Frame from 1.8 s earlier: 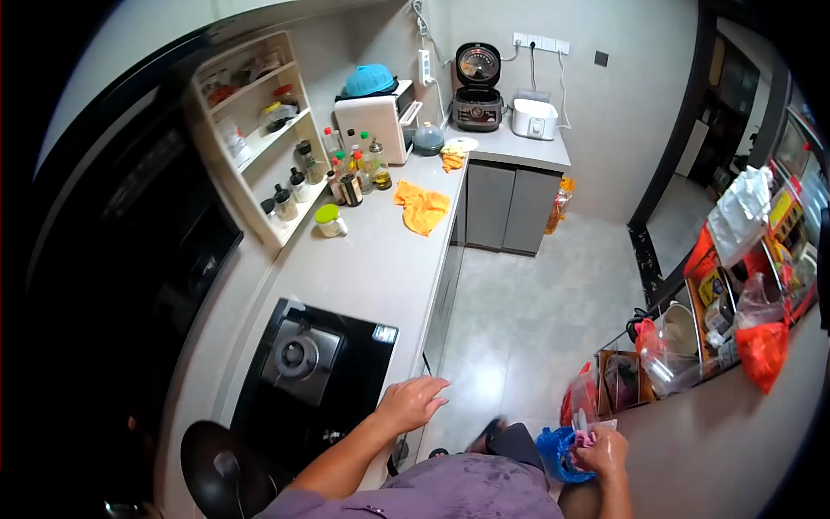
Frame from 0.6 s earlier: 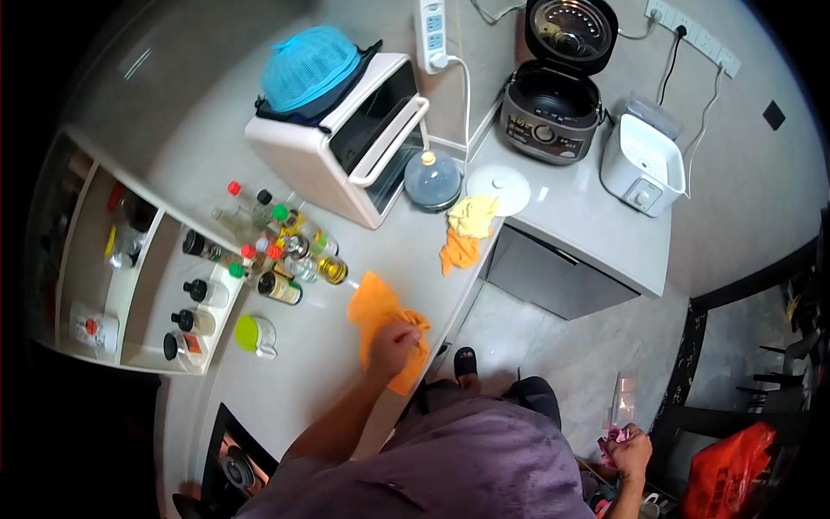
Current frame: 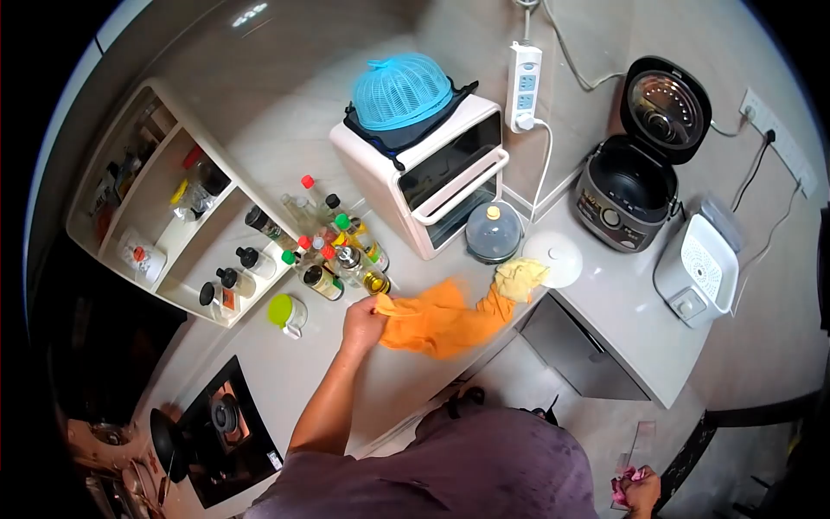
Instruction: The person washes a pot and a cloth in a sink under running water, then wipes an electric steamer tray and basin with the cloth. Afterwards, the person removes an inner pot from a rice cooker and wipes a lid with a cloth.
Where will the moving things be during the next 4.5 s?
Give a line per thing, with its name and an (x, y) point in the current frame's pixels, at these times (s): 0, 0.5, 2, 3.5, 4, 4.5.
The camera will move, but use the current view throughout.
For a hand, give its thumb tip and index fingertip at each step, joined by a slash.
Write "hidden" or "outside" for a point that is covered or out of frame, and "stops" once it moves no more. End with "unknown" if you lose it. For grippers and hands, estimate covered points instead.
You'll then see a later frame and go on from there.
pink cloth: (625, 485) (635, 481) (623, 497) (642, 488) (620, 389) (653, 336)
clear plastic steamer basin: (641, 449) (649, 441) (637, 457) (653, 434) (653, 342) (636, 321)
large orange cloth: (432, 323) (412, 303) (442, 341) stops
pale yellow cloth: (520, 278) (520, 278) (519, 277) (415, 305) (459, 337) (477, 352)
left hand: (389, 306)/(393, 299) (387, 270)/(395, 260) (510, 259)/(519, 242) (398, 295)/(398, 270) (429, 316)/(444, 291) (486, 345)/(487, 316)
right hand: (625, 477)/(636, 480) (638, 474)/(646, 475) (623, 490)/(633, 492) (640, 487)/(652, 481) (623, 388)/(630, 385) (652, 335)/(663, 332)

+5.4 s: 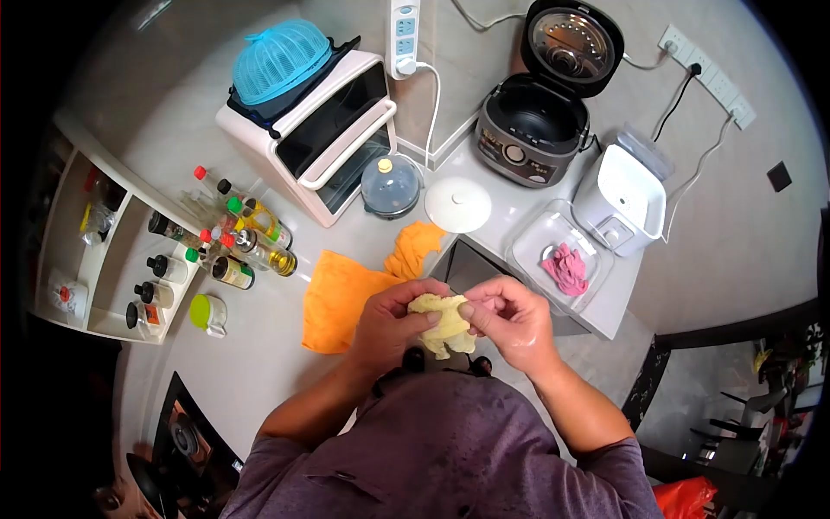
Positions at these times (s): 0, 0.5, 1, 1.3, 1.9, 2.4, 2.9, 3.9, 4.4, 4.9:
small orange cloth: (414, 248) (414, 248) (414, 248) (414, 248) (414, 248) (414, 248) (414, 248) (414, 248) (387, 240) hidden
pale yellow cloth: (442, 323) (431, 313) (430, 309) (433, 317) (484, 285) (410, 222) (432, 335) (398, 258) (368, 268) (266, 293)
left hand: (436, 320)/(442, 291) (414, 292)/(427, 267) (415, 283)/(430, 264) (430, 287)/(443, 268) (401, 271)/(421, 254) (340, 191)/(345, 177) (442, 304)/(442, 288) (388, 204)/(390, 201) (370, 224)/(376, 208) (340, 273)/(336, 260)
right hand: (470, 307)/(473, 299) (497, 294)/(487, 292) (459, 309)/(461, 300) (455, 304)/(456, 297) (543, 262)/(546, 268) (574, 209)/(578, 212) (525, 310)/(523, 312) (523, 355)/(527, 358) (520, 352)/(522, 354) (534, 353)/(539, 354)

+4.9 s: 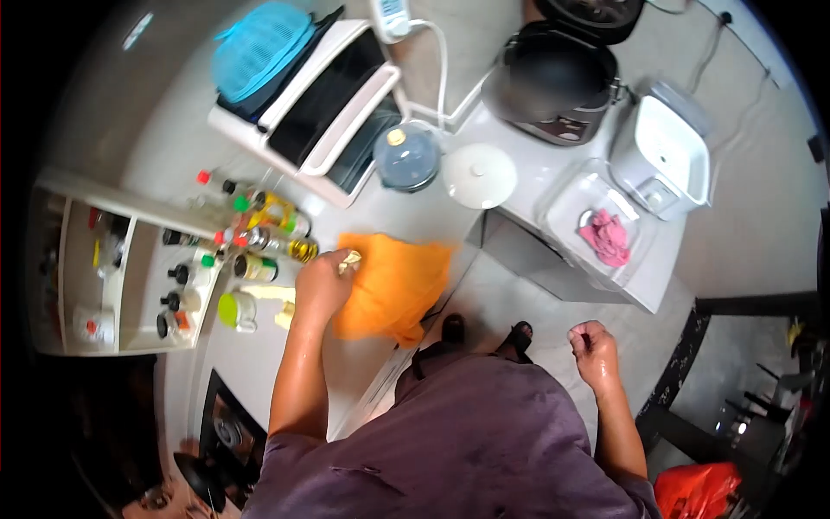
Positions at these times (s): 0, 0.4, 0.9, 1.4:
pale yellow cloth: (280, 296) (474, 214) (472, 213) (430, 341)
round white lid: (479, 175) (479, 175) (494, 170) (390, 245)
left hand: (356, 264)/(351, 250) (488, 168)/(472, 160) (490, 169)/(472, 159) (365, 251)/(376, 245)
right hand: (572, 336)/(577, 337) (594, 349)/(598, 351) (632, 334)/(636, 343) (618, 266)/(622, 273)

